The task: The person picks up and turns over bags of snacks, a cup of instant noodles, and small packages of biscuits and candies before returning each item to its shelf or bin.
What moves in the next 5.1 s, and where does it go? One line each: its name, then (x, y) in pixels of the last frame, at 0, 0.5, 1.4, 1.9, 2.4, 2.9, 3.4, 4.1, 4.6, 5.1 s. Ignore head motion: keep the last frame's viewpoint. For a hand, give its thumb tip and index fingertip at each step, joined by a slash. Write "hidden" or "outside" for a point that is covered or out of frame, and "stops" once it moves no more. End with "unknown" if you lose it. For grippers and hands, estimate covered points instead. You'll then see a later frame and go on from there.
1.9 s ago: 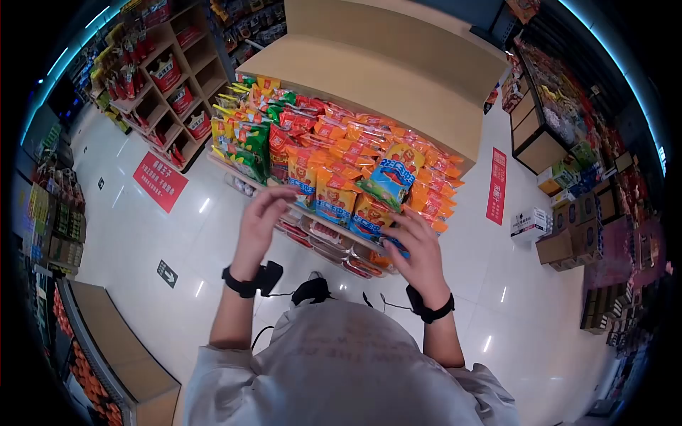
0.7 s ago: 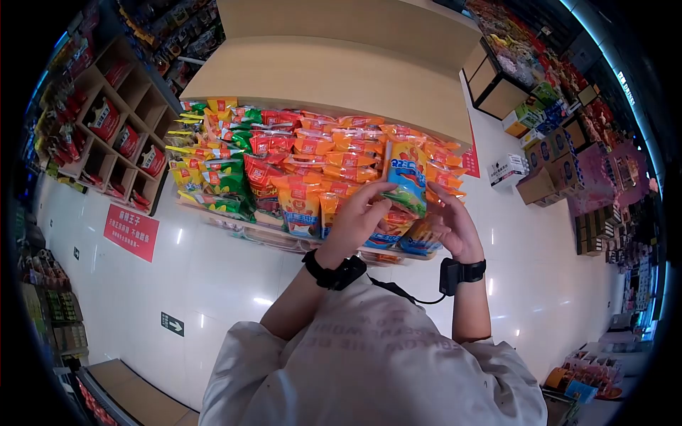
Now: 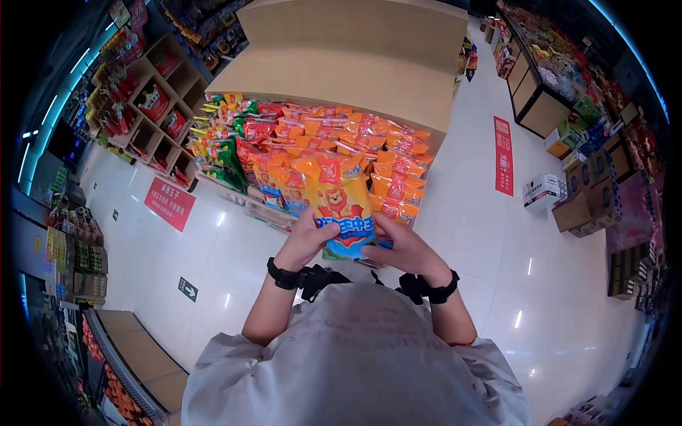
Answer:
orange and blue sausage bag: (341, 204) (395, 215) (404, 148) stops
orange and blue sausage bag: (269, 182) (269, 182) (269, 182) (269, 182) (269, 182) (269, 180) (267, 183) (233, 172) (240, 176) (276, 119)
left hand: (333, 219)/(340, 199) (385, 236)/(374, 211) (391, 165)/(381, 150) (264, 218)/(256, 204) (257, 220)/(254, 208) (264, 187)/(259, 175) (260, 191)/(261, 177) (222, 181)/(225, 165) (229, 177)/(241, 175) (251, 132)/(261, 125)
right hand: (363, 253)/(357, 213) (399, 242)/(396, 224) (429, 245)/(420, 241) (400, 270)/(391, 269) (316, 245)/(310, 244) (273, 213)/(270, 199) (279, 202)/(283, 186) (250, 205)/(260, 178) (239, 201)/(246, 199) (279, 183)/(283, 171)

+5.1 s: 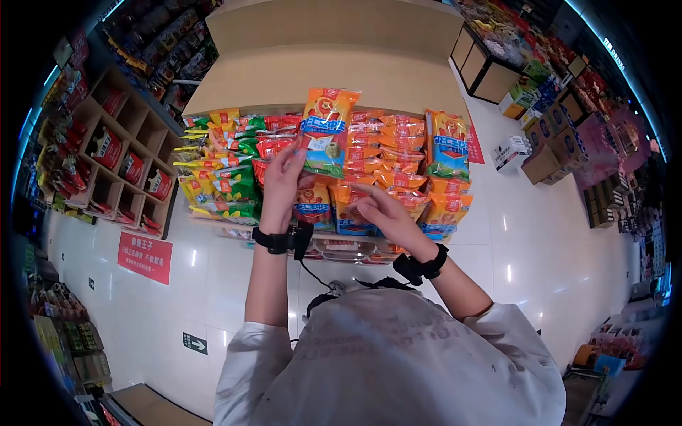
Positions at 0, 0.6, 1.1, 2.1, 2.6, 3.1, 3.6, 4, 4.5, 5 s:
orange and blue sausage bag: (325, 131) (316, 137) stops
orange and blue sausage bag: (351, 211) (351, 211) (362, 212) (509, 215) (527, 255) (502, 240) (494, 242) (488, 236) (443, 220) (357, 140)
left hand: (303, 149)/(302, 140) (300, 152)/(289, 146) (365, 207)/(351, 181) (519, 249)/(508, 227) (523, 269)/(524, 245) (495, 247)/(484, 227) (490, 243)/(478, 226) (484, 232)/(473, 219) (427, 244)/(417, 230) (349, 160)/(338, 143)
right hand: (362, 204)/(353, 190) (404, 228)/(392, 222) (418, 226)/(405, 221) (537, 235)/(522, 226) (568, 255)/(562, 241) (555, 241)/(546, 225) (540, 236)/(537, 238) (540, 230)/(530, 221) (470, 244)/(452, 226) (385, 141)/(375, 140)

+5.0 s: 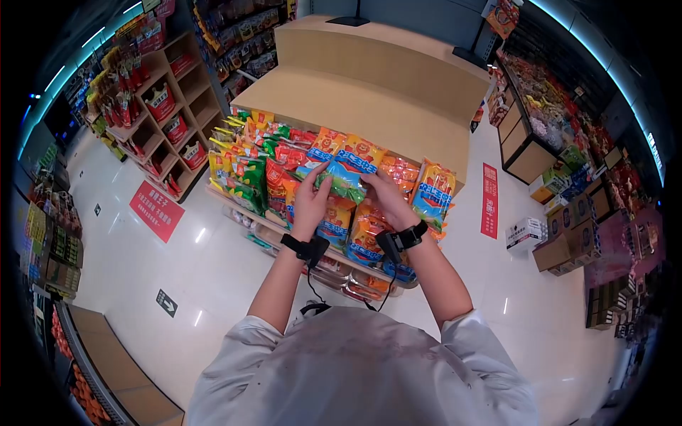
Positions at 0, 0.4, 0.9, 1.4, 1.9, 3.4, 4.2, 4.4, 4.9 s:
orange and blue sausage bag: (368, 234) (368, 234) (366, 243) (375, 247) (387, 263) (476, 317) (456, 309) (448, 300) (462, 277)
left hand: (331, 177)/(328, 161) (326, 195)/(330, 172) (316, 195)/(322, 186) (339, 251)/(338, 228) (365, 280)/(361, 250) (474, 299)/(471, 298) (456, 285)/(450, 287) (454, 272)/(449, 276) (443, 301)/(441, 284)
right hand: (365, 170)/(361, 169) (348, 204)/(351, 192) (365, 245)/(371, 223) (361, 251)/(362, 226) (387, 265)/(397, 245) (516, 308)/(509, 309) (480, 307)/(473, 298) (451, 320)/(442, 303) (479, 285)/(464, 277)

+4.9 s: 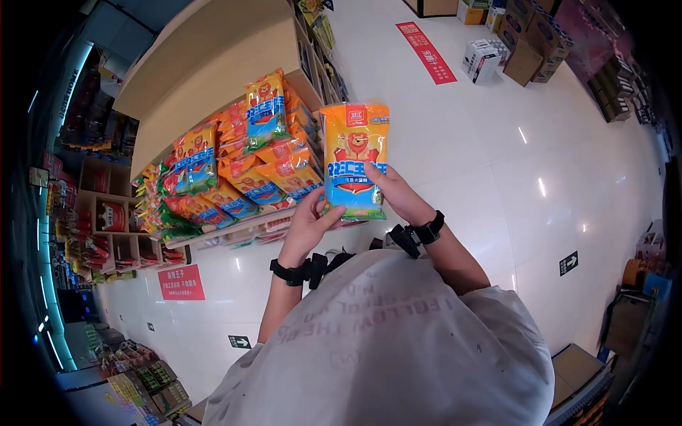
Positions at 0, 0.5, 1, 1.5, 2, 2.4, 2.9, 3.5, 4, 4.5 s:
orange and blue sausage bag: (355, 161) (288, 182) (229, 138) stops
orange and blue sausage bag: (293, 174) (293, 174) (293, 174) (293, 174) (292, 188) (305, 207) (342, 194) (348, 206) (335, 204) (365, 155)
left hand: (341, 205)/(336, 185) (273, 221)/(275, 205) (214, 159)/(218, 157) (212, 188)/(212, 182) (292, 200)/(278, 182) (301, 215)/(290, 197) (338, 204)/(323, 190) (320, 199)/(323, 197) (282, 188)/(290, 183) (337, 200)/(339, 188)
right hand: (367, 160)/(352, 160) (294, 200)/(287, 187) (299, 199)/(291, 184) (317, 176)/(310, 162) (325, 191)/(320, 171) (328, 211)/(315, 189) (364, 162)/(354, 160) (358, 184)/(356, 179) (351, 225)/(342, 206) (374, 160)/(359, 155)

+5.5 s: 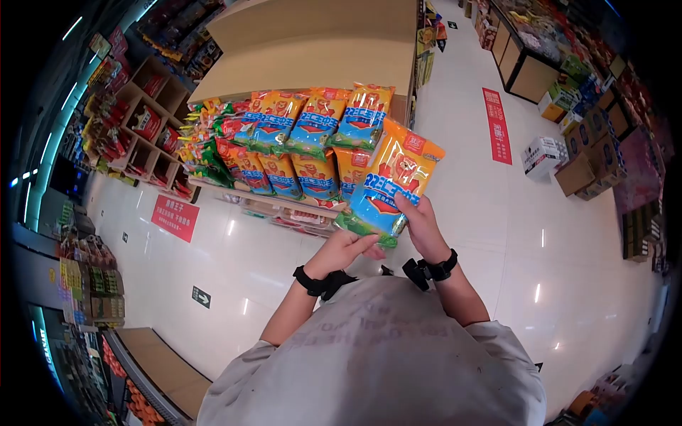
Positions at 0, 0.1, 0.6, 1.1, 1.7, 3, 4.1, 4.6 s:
orange and blue sausage bag: (391, 182) (390, 153) (354, 112) (361, 112) (359, 112) (359, 112) (359, 112) hidden
left hand: (375, 237)/(381, 237) (369, 225)/(380, 226) (344, 215)/(356, 213) (329, 202)/(340, 203) (268, 171)/(276, 169) (468, 282)/(473, 283) (552, 130)/(553, 136) (512, 74)/(516, 78)
right hand: (399, 191)/(390, 183) (395, 161)/(387, 152) (356, 102)/(370, 122) (367, 109)/(383, 131) (386, 136)/(391, 138) (459, 276)/(464, 270) (537, 279)/(533, 278) (553, 209)/(550, 210)

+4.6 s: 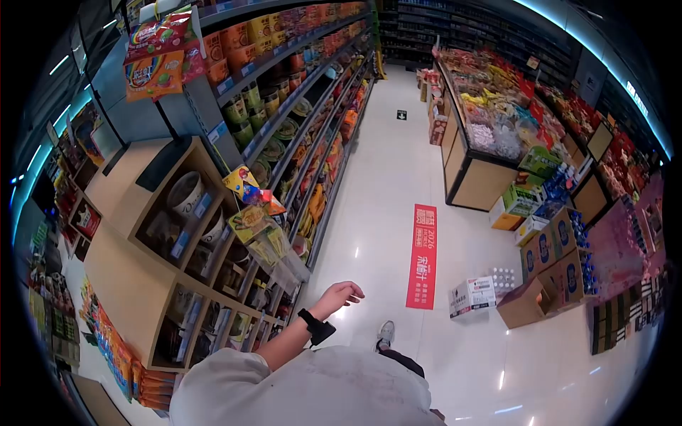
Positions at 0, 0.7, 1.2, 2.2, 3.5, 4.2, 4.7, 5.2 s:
green instant noodle cup: (237, 111) (237, 111) (238, 110) (232, 117) (304, 107) (300, 114) (300, 116) (282, 127)
left hand: (351, 289)/(360, 293) (305, 157)/(312, 156) (247, 99)/(227, 101) (242, 102)/(220, 110) (306, 111)/(282, 101) (304, 115)/(288, 114) (305, 117)/(284, 108) (296, 123)/(277, 123)
right hand: (434, 409)/(431, 409) (387, 185)/(383, 189) (298, 129)/(294, 132) (289, 127)/(286, 131) (310, 111)/(302, 105) (305, 110)/(299, 109) (307, 119)/(301, 115) (297, 116)/(287, 100)

